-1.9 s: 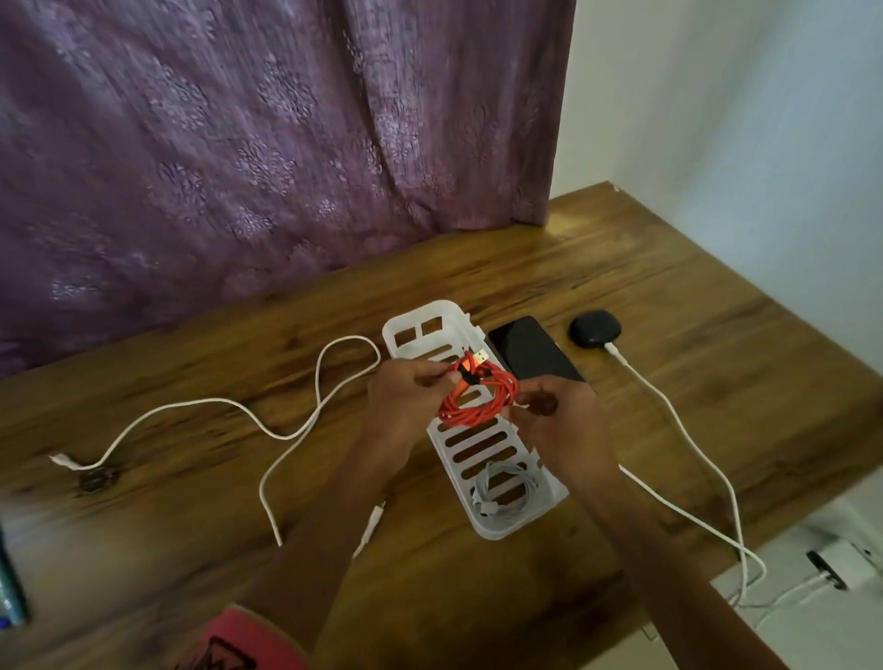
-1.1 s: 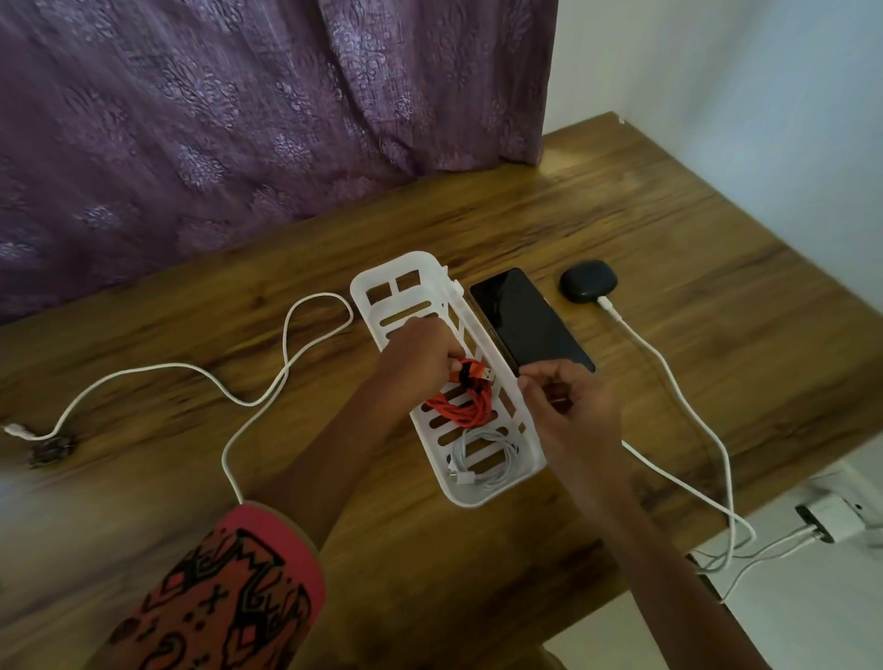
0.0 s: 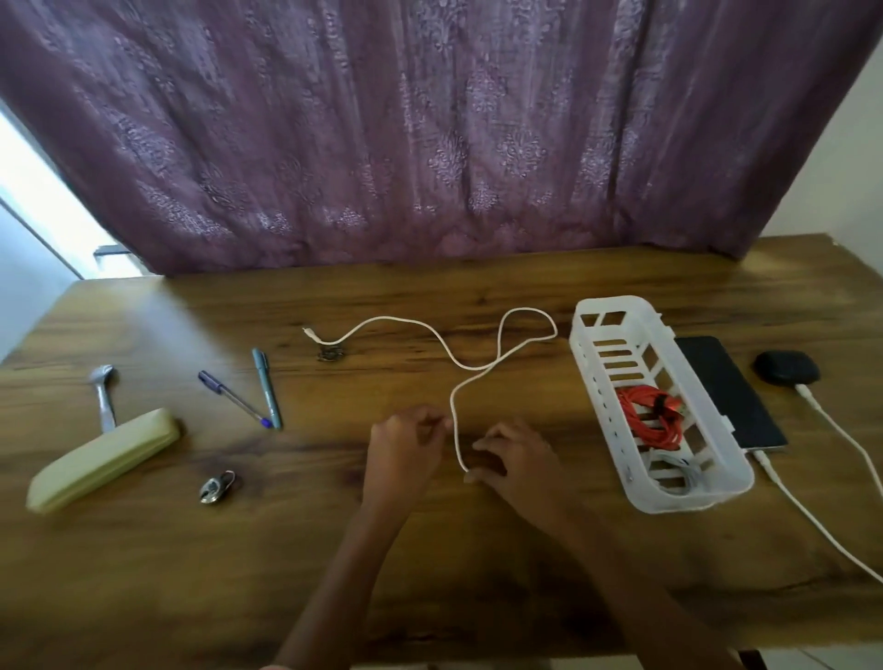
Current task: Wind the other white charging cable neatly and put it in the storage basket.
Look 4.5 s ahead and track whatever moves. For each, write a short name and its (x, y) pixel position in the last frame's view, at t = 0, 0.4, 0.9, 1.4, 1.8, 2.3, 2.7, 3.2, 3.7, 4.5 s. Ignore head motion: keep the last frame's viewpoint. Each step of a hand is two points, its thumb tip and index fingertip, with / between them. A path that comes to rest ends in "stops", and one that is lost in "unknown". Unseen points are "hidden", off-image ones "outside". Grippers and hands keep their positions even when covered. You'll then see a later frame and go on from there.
white charging cable: (483, 366) (476, 363) (493, 371) (488, 371) (492, 360) (484, 353) (464, 293) (508, 289) (461, 252) (513, 284)
left hand: (446, 416)/(449, 410) (448, 410)/(468, 395) (492, 298)/(499, 322) (481, 237)/(477, 229) (511, 269)/(534, 265) (444, 184)/(469, 153) (415, 216)/(424, 213) (518, 278)/(557, 272) (435, 205)/(453, 197) (517, 257)/(554, 281)
right hand: (464, 460)/(468, 430) (468, 429)/(464, 424) (535, 260)/(522, 270) (540, 244)/(523, 255) (540, 236)/(531, 216) (468, 284)/(457, 282) (516, 292)/(498, 280) (561, 162)/(530, 155) (499, 293)/(482, 250) (545, 188)/(524, 187)

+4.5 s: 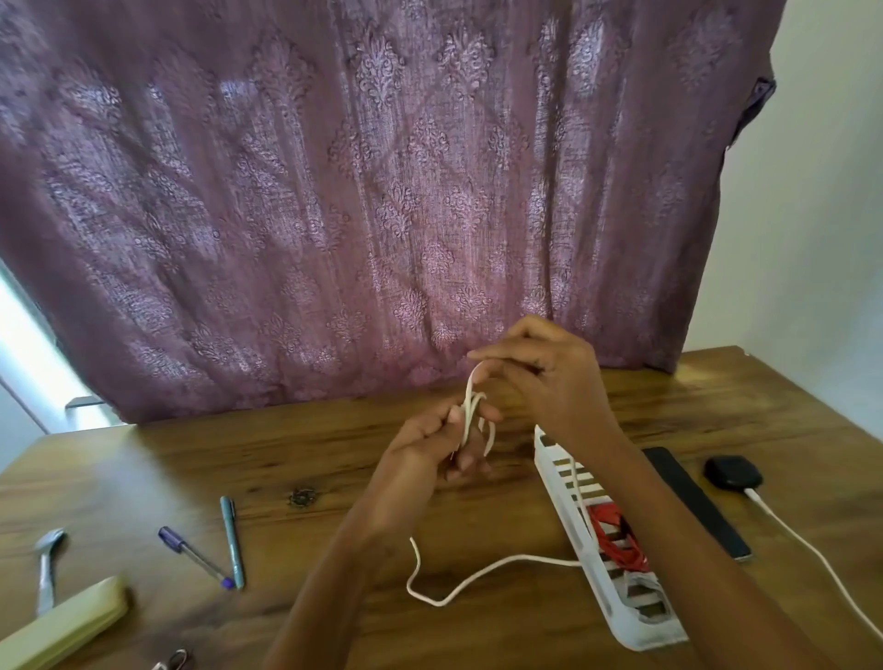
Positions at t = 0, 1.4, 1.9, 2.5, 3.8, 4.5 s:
white charging cable: (475, 417) (393, 397) (474, 420) (445, 408) (468, 425) (482, 422)
left hand: (468, 405)/(500, 423) (384, 361)/(397, 378) (453, 391)/(487, 430) (413, 369)/(438, 401) (440, 395)/(466, 424) (458, 399)/(470, 406)
right hand: (484, 351)/(469, 348) (460, 466)/(449, 452) (487, 372)/(468, 364) (461, 409)/(451, 409) (483, 422)/(493, 419) (498, 412)/(491, 429)

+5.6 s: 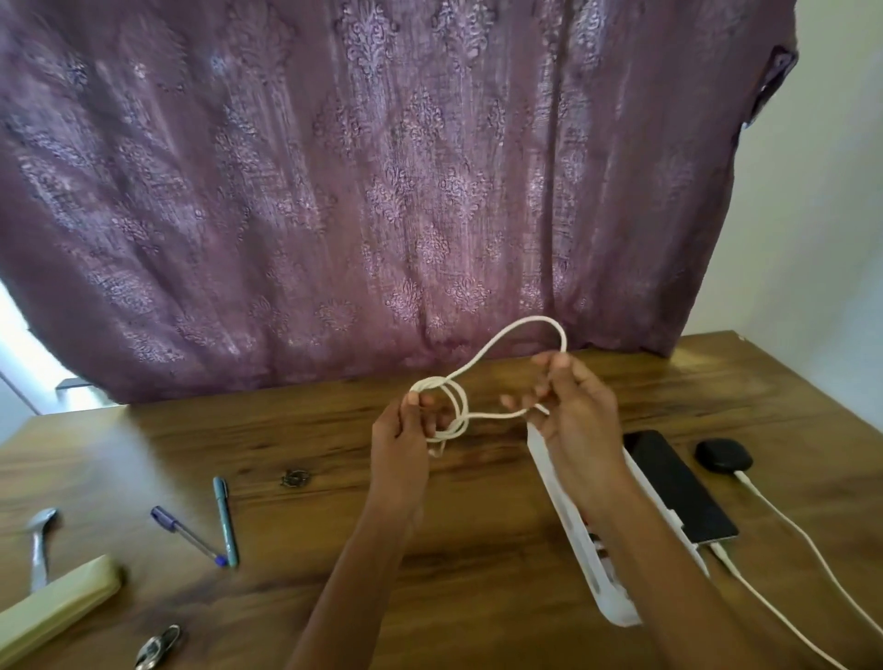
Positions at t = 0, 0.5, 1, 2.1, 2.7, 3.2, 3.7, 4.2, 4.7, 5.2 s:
white charging cable: (441, 407) (410, 392) (436, 403) (482, 421) (500, 422) (482, 409) (481, 410) (481, 394) (438, 391) (415, 393)
left hand: (414, 391)/(443, 408) (375, 377)/(406, 386) (405, 385)/(438, 396) (461, 388)/(491, 374) (476, 388)/(484, 392) (452, 380)/(463, 383) (446, 394)/(469, 369) (445, 375)/(463, 348) (411, 367)/(422, 350) (388, 367)/(398, 349)
right hand: (550, 355)/(525, 366) (559, 349)/(539, 350) (449, 390)/(463, 352) (489, 399)/(479, 375) (497, 393)/(508, 378) (478, 419)/(485, 405) (481, 405)/(491, 419) (512, 354)/(509, 398) (516, 395)/(502, 385) (515, 364)/(511, 359)

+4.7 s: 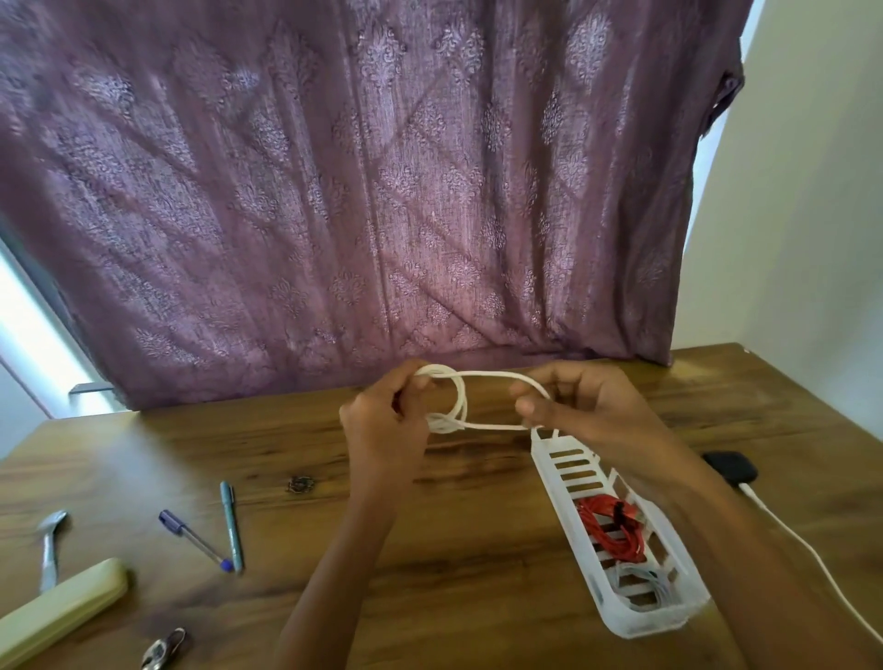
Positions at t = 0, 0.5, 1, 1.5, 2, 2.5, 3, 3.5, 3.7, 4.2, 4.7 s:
white charging cable: (444, 398) (422, 400) (443, 410) (459, 430) (465, 430) (481, 426) (473, 415) (472, 420) (478, 426) (465, 418) (432, 397)
left hand: (417, 375)/(429, 359) (396, 375)/(405, 357) (414, 383)/(431, 380) (433, 409)/(454, 405) (464, 402)/(470, 377) (457, 398)/(473, 381) (441, 389)/(448, 396) (447, 398)/(462, 398) (449, 406)/(477, 396) (431, 396)/(446, 384) (396, 377)/(420, 386)
right hand: (519, 403)/(506, 393) (519, 372)/(514, 367) (487, 389)/(495, 364) (477, 386)/(479, 366) (473, 412)/(466, 383) (474, 396)/(477, 380) (486, 386)/(490, 391) (472, 420)/(476, 433) (488, 405)/(502, 424) (506, 396)/(520, 419) (531, 375)/(531, 385)

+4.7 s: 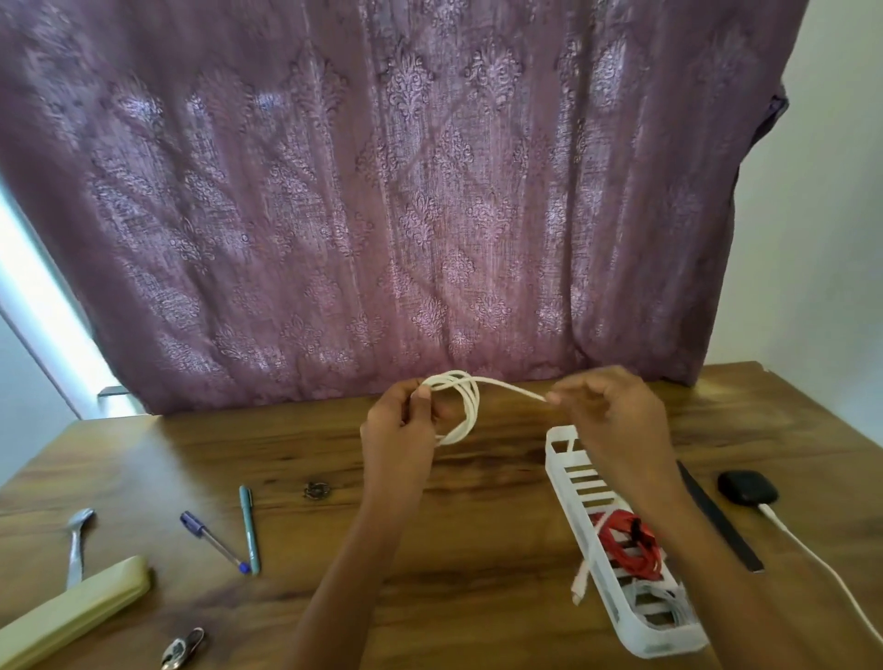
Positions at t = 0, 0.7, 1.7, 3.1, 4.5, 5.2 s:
white charging cable: (453, 406) (480, 421) (485, 409) (460, 377) (425, 393) (450, 382)
left hand: (418, 386)/(441, 395) (469, 408)/(477, 375) (473, 391)/(486, 379) (447, 359)/(449, 354) (407, 371)/(410, 365) (432, 362)/(440, 365)
right hand: (550, 387)/(550, 397) (484, 404)/(483, 393) (484, 419)/(496, 382) (483, 381)/(484, 386) (537, 359)/(531, 348) (509, 376)/(509, 353)

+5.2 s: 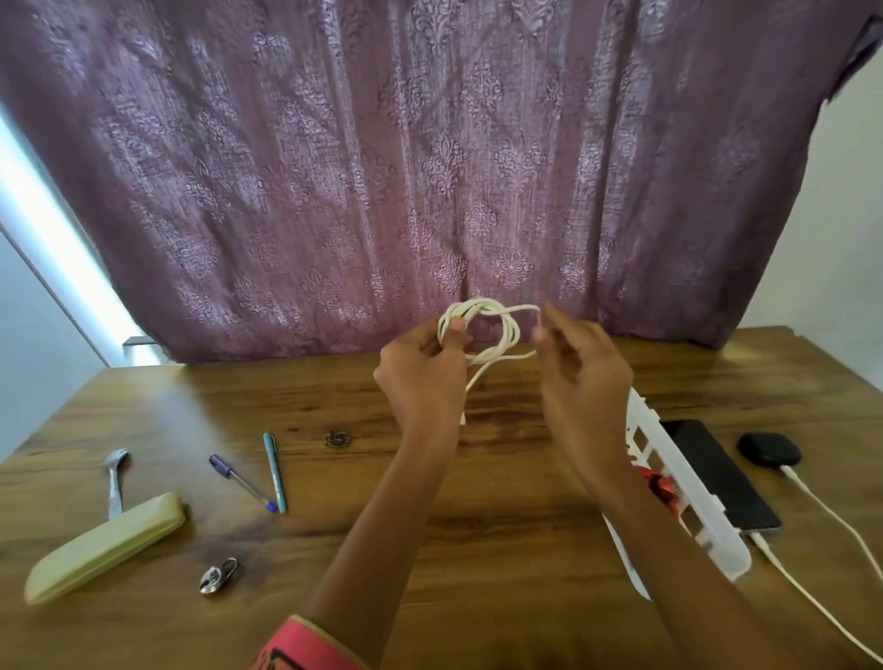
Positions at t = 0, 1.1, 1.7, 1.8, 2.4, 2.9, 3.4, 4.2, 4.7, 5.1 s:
white charging cable: (479, 330) (515, 353) (508, 361) (504, 359) (500, 361) (516, 367) (491, 340) (505, 354) (507, 351) (523, 360)
left hand: (460, 310)/(469, 313) (504, 321)/(519, 324) (492, 341)/(497, 349) (492, 346)/(501, 357) (511, 342)/(510, 344) (520, 330)/(530, 339) (495, 303)/(501, 320) (494, 344)/(501, 330) (494, 346)/(507, 338) (518, 333)/(528, 313)
right hand: (541, 326)/(541, 301) (522, 325)/(544, 310) (517, 347)/(511, 341) (513, 351)/(507, 346) (504, 362)/(519, 379) (533, 343)/(551, 360) (547, 314)/(540, 315) (537, 322)/(536, 326) (523, 326)/(511, 323) (522, 336)/(517, 328)

